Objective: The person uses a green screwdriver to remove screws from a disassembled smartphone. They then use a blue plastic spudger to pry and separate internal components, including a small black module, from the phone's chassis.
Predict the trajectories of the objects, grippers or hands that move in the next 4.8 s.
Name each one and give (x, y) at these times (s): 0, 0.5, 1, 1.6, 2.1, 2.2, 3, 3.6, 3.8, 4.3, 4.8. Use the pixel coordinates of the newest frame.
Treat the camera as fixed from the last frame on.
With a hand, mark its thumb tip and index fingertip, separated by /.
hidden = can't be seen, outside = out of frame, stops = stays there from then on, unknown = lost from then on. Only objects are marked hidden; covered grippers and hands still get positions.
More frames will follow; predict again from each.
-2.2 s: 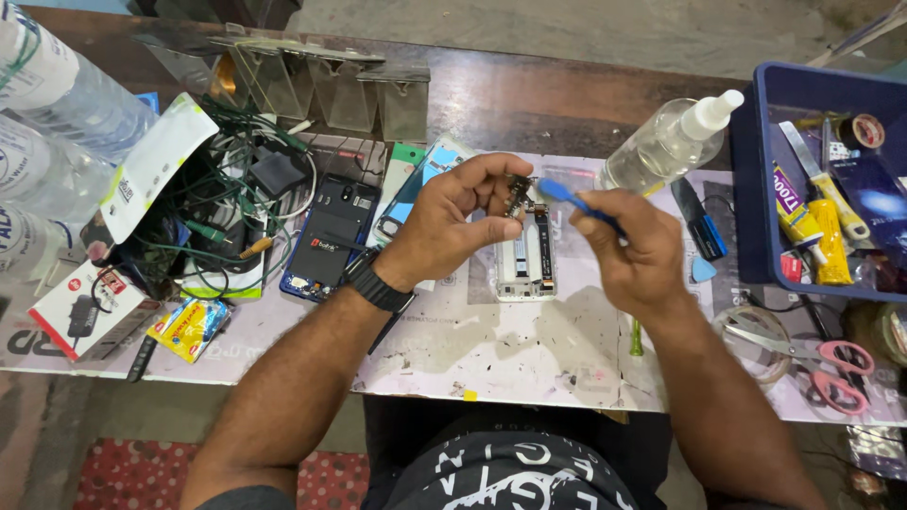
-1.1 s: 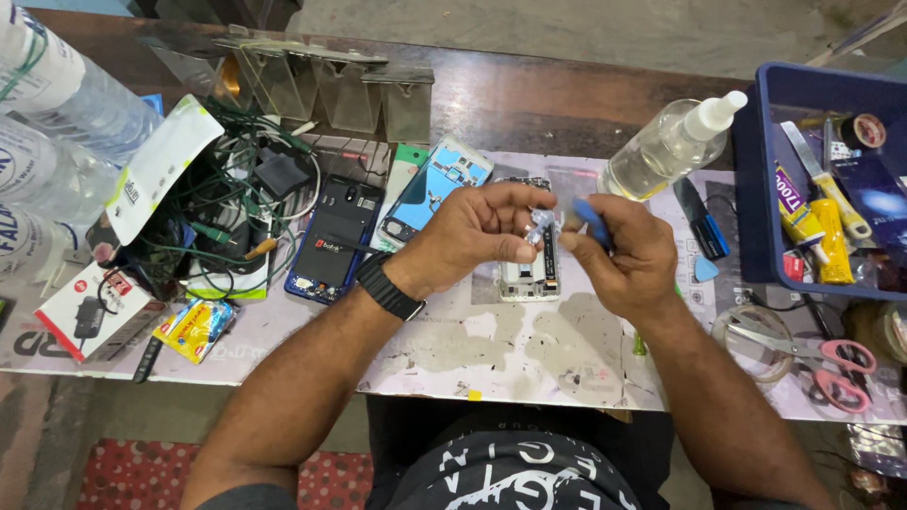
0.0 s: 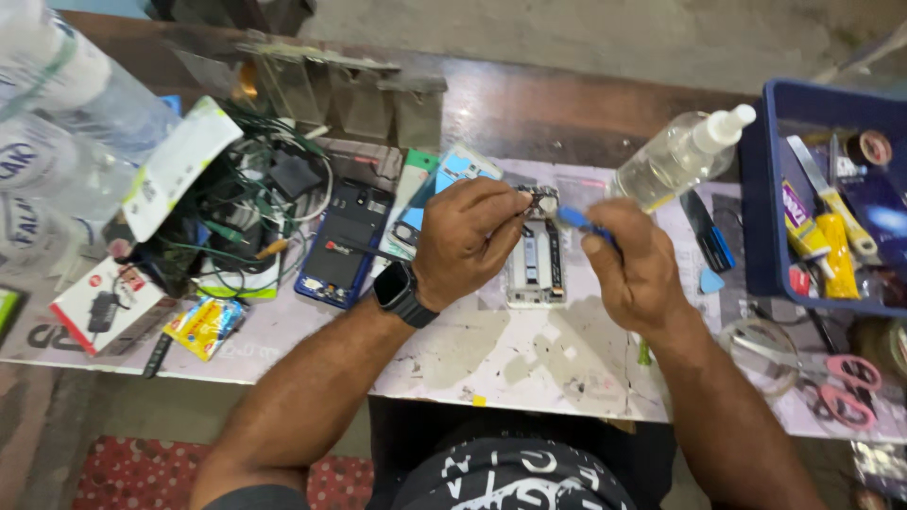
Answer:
blue and green plastic brush tool: (578, 221) (552, 217) (552, 217) (548, 221) (550, 218) (551, 221) (552, 218) (550, 222) (560, 212) (548, 219) (549, 217)
right hand: (584, 237)/(589, 210) (578, 242)/(574, 210) (577, 243)/(570, 211) (576, 242)/(569, 214) (575, 244)/(571, 216) (573, 243)/(569, 215) (579, 241)/(576, 214) (572, 243)/(566, 215) (583, 237)/(581, 209) (571, 245)/(567, 216) (575, 239)/(570, 212)

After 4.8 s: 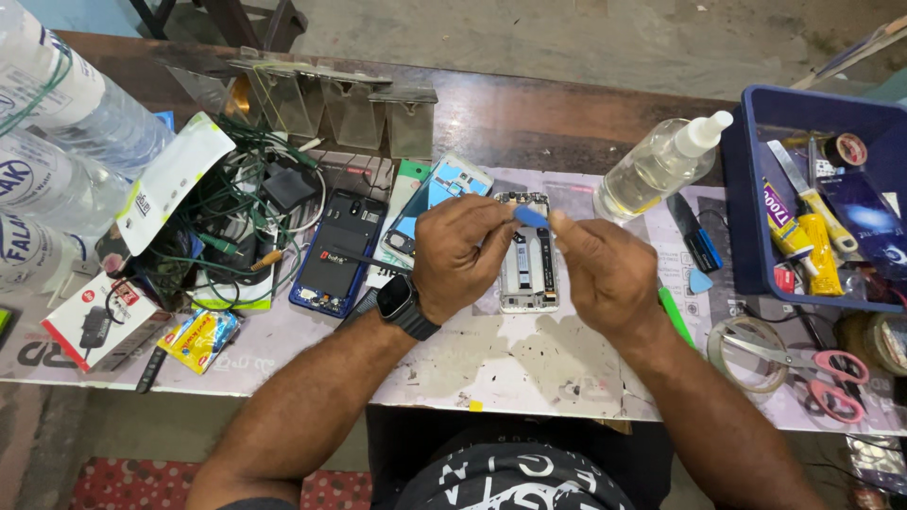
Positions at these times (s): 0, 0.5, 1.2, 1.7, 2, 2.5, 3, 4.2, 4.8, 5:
left hand: (513, 223)/(512, 212) (515, 227)/(515, 213) (514, 220)/(512, 208) (514, 225)/(514, 210) (510, 223)/(514, 211) (509, 223)/(514, 210) (514, 222)/(515, 212) (515, 214)/(518, 222) (527, 225)/(520, 241) (521, 230)/(523, 222)

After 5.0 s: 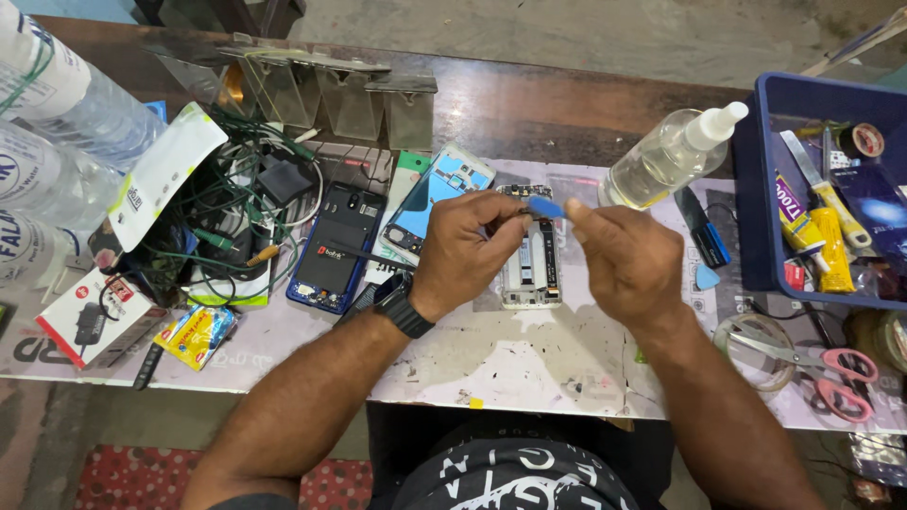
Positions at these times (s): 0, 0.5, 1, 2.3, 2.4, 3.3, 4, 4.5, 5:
blue and green plastic brush tool: (550, 208) (548, 224) (548, 221) (538, 232) (547, 223) (539, 231) (553, 220) (545, 228) (541, 231)
right hand: (577, 225)/(572, 202) (576, 238)/(571, 211) (572, 241)/(568, 212) (570, 242)/(562, 215) (571, 241)/(566, 215) (567, 245)/(560, 219) (571, 240)/(568, 213) (570, 242)/(566, 215) (568, 246)/(563, 219)

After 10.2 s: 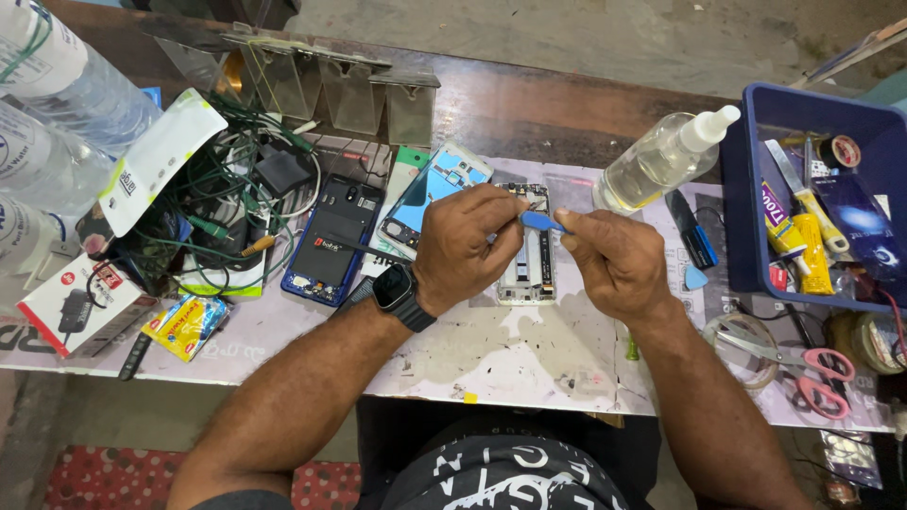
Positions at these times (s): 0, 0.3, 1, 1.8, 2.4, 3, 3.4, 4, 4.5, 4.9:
blue and green plastic brush tool: (541, 221) (540, 221) (561, 217) (554, 220) (559, 211) (553, 213) (547, 217) (534, 226) (543, 208) (539, 213)
left hand: (520, 218)/(525, 206) (517, 217)/(525, 205) (524, 222)/(526, 206) (516, 227)/(525, 205) (520, 213)/(521, 198) (507, 200)/(507, 216) (504, 195)/(506, 208) (507, 198)/(510, 209) (524, 216)/(537, 213) (529, 220)/(538, 218)
right hand: (559, 237)/(560, 214) (558, 237)/(559, 215) (573, 233)/(576, 209) (579, 236)/(579, 213) (578, 228)/(580, 203) (575, 225)/(574, 206) (573, 229)/(567, 210) (570, 233)/(561, 215) (566, 227)/(564, 206) (565, 232)/(564, 208)

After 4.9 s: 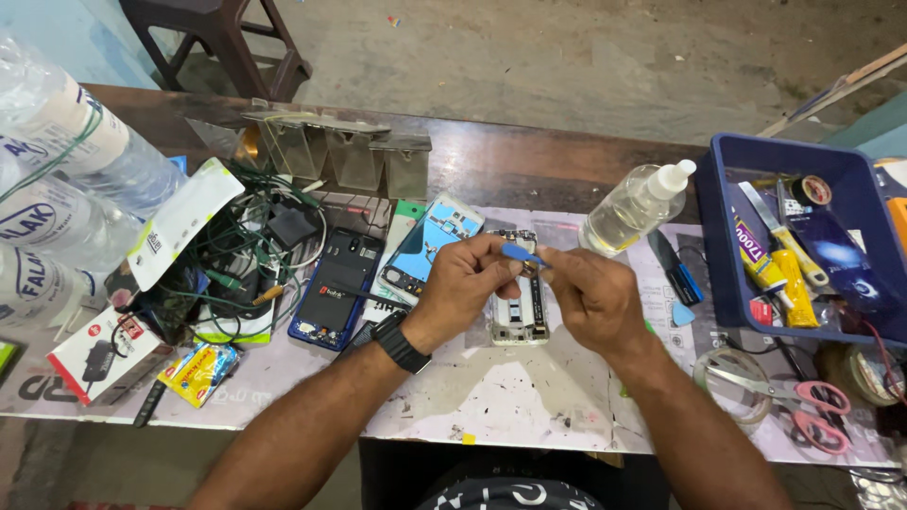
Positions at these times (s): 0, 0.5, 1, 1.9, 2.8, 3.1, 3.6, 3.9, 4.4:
blue and green plastic brush tool: (522, 255) (531, 252) (534, 250) (525, 254) (525, 258) (551, 254) (551, 278) (548, 289) (557, 285)
small black circuit module: (526, 265) (520, 254) (514, 250) (510, 250) (520, 267) (521, 251) (525, 278) (528, 278) (534, 279)
left hand: (514, 261)/(524, 259) (513, 259)/(517, 258) (512, 262)/(517, 254) (510, 260)/(515, 245) (517, 266)/(524, 250) (510, 256)/(518, 245) (531, 280)/(538, 274) (532, 286)/(540, 277) (522, 267)/(545, 270)
right hand: (548, 271)/(543, 249) (549, 272)/(548, 249) (551, 271)/(552, 248) (551, 272)/(547, 250) (551, 274)/(546, 251) (552, 272)/(556, 242) (540, 286)/(549, 276) (541, 293)/(550, 281) (551, 284)/(558, 279)

